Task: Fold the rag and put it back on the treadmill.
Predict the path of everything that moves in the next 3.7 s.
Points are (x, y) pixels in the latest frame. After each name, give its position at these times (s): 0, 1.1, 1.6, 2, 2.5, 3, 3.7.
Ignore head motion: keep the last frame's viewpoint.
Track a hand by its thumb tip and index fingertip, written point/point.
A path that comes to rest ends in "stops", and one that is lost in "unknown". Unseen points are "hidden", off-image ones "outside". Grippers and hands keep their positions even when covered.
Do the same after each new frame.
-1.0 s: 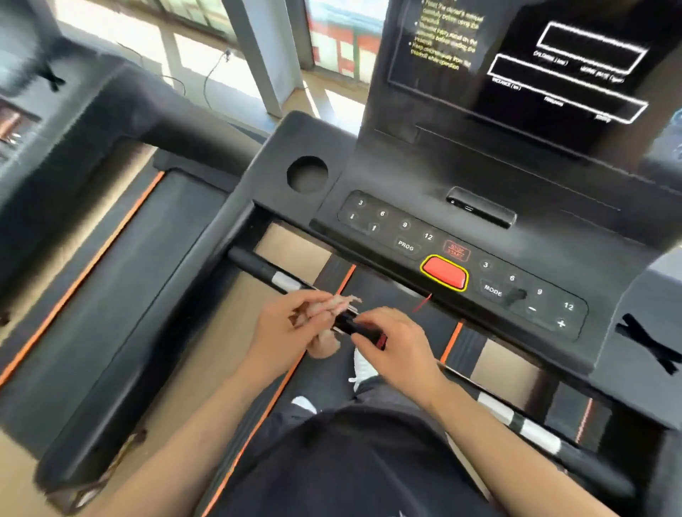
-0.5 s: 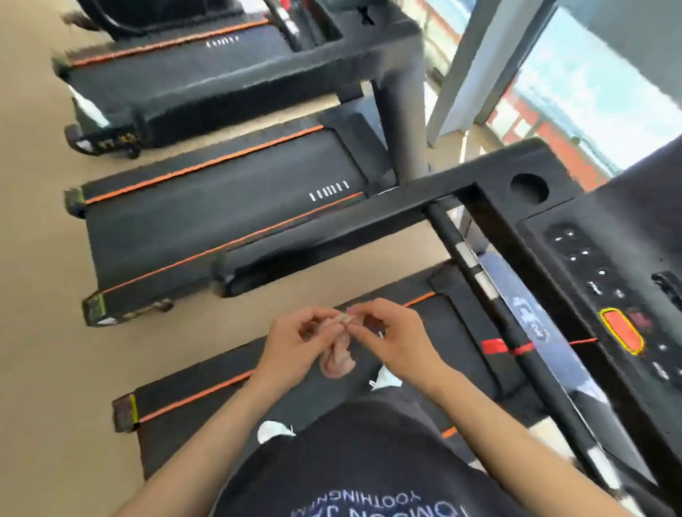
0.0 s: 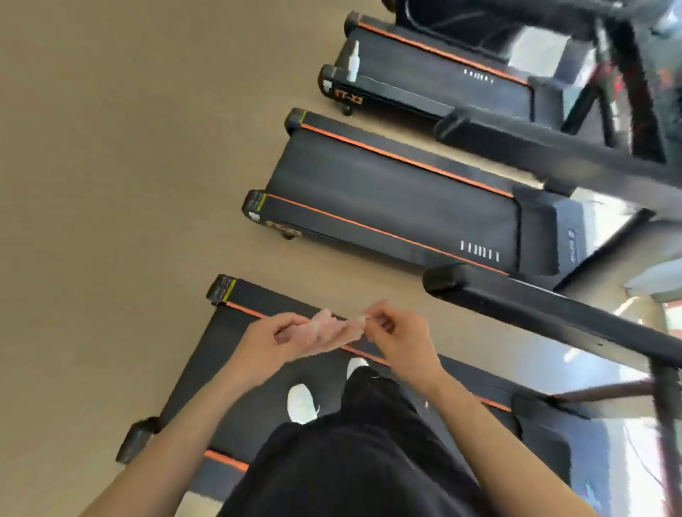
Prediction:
pink striped rag: (326, 333) (24, 235) (39, 167) (98, 106) (169, 31) outside outside
left hand: (312, 335)/(314, 329) (14, 222)/(15, 234) (3, 178)/(1, 183) (71, 101)/(70, 100) (155, 9)/(156, 13) outside outside
right hand: (366, 325)/(361, 327) (38, 211)/(29, 213) (61, 137)/(50, 137) (130, 110)/(127, 109) (193, 48)/(192, 49) (258, 7)/(256, 4) outside

